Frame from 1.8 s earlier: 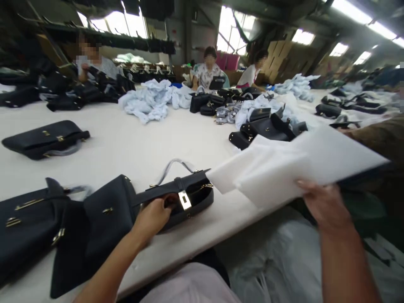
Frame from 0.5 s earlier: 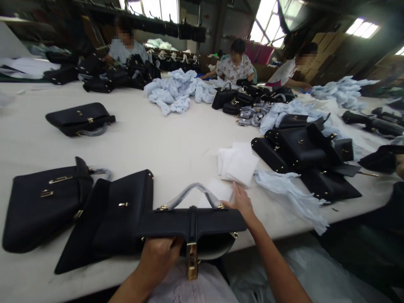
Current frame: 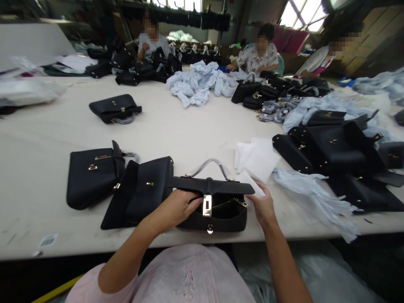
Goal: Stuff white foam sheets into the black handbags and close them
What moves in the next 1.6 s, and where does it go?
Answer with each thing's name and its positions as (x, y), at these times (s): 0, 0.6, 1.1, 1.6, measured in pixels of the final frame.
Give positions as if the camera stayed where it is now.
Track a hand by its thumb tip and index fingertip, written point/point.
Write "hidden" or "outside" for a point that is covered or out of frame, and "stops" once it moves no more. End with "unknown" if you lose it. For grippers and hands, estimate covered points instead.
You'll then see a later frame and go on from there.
white foam sheet: (251, 183) (238, 215) (227, 193) (209, 203)
left hand: (203, 199)/(202, 206) (205, 210)/(206, 213) (203, 211)/(204, 215) (202, 213)/(209, 205)
right hand: (249, 190)/(256, 181) (247, 208)/(240, 201) (237, 200)/(230, 193) (228, 196)/(220, 206)

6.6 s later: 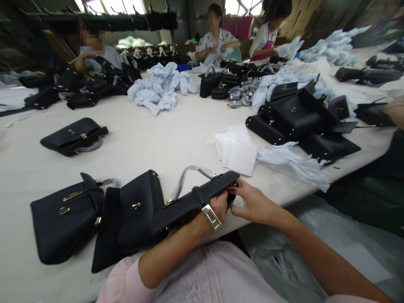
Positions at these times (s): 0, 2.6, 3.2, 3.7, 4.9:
black handbag with gold clasp: (129, 216) (115, 205) (126, 223) (132, 216) (164, 194)
left hand: (224, 200)/(230, 198) (150, 195)/(156, 192) (102, 241)/(104, 236) (136, 220)/(143, 228) unknown
right hand: (233, 205)/(222, 192) (186, 114)/(187, 117) (162, 215)/(162, 209) unknown

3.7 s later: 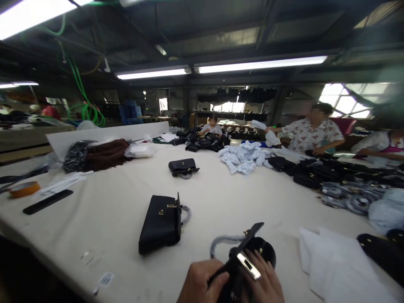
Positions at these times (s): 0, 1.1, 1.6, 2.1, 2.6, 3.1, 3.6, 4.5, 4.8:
black handbag with gold clasp: (247, 268) (243, 263) (247, 269) (253, 276) (262, 279) (250, 274) (262, 270) (263, 285) (263, 285)
white foam sheet: hidden hidden hidden hidden hidden (354, 272) (322, 270) (255, 266) (260, 261)

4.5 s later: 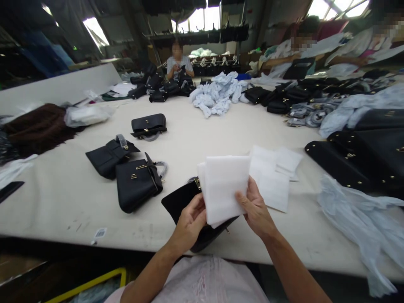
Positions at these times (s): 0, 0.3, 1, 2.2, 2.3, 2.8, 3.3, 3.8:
black handbag with gold clasp: (193, 215) (193, 215) (206, 207) (211, 209) (209, 204) (216, 210) (222, 206) (212, 218)
white foam sheet: (211, 194) (216, 189) (200, 190) (218, 198) (219, 199) (212, 216) (224, 196) (211, 214)
white foam sheet: (229, 185) (234, 184) (294, 173) stops
left hand: (211, 210)/(213, 193) (209, 196)/(213, 186) (188, 210)/(181, 202) unknown
right hand: (239, 189)/(240, 173) (243, 194)/(239, 181) (231, 203)/(218, 197) (227, 205)/(223, 208) (229, 206)/(222, 206) (236, 205)/(226, 204) (232, 202)/(233, 205) (232, 201)/(232, 195)

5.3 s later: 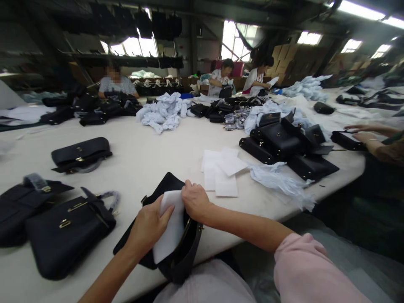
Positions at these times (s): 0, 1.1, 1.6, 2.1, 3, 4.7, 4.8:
black handbag with gold clasp: (174, 236) (177, 232) (178, 222) (177, 192) (182, 222) (187, 232) (186, 232)
white foam sheet: (169, 226) (176, 223) (177, 215) (191, 200) (205, 207) hidden (200, 218)
left hand: (173, 205)/(170, 204) (183, 206)/(184, 206) (181, 201)/(186, 202) (184, 204)/(189, 205) (195, 219)/(203, 217) unknown
right hand: (188, 198)/(187, 194) (199, 190)/(194, 192) (195, 187)/(187, 186) (195, 190)/(187, 187) (211, 189)/(208, 186) (207, 201)/(205, 196) (210, 211)/(205, 197)

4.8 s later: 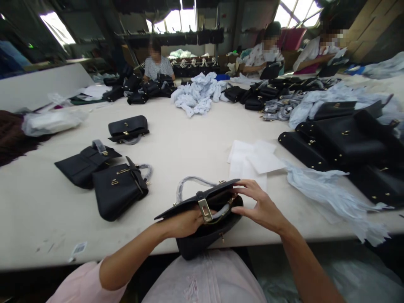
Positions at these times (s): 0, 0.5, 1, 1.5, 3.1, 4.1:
black handbag with gold clasp: (205, 221) (198, 221) (200, 221) (204, 222) (201, 229) (195, 215)
white foam sheet: (221, 211) (210, 207) (211, 219) (201, 230) hidden (180, 226)
left hand: (211, 216)/(219, 219) (200, 217)/(203, 214) (202, 227)/(207, 224) (186, 233)/(186, 222) (160, 246)/(165, 248) (228, 222)/(224, 221)
right hand: (234, 207)/(230, 192) (229, 217)/(215, 183) (230, 222)/(224, 201) (235, 240)/(230, 224) (179, 242)/(181, 251) (229, 236)/(225, 218)

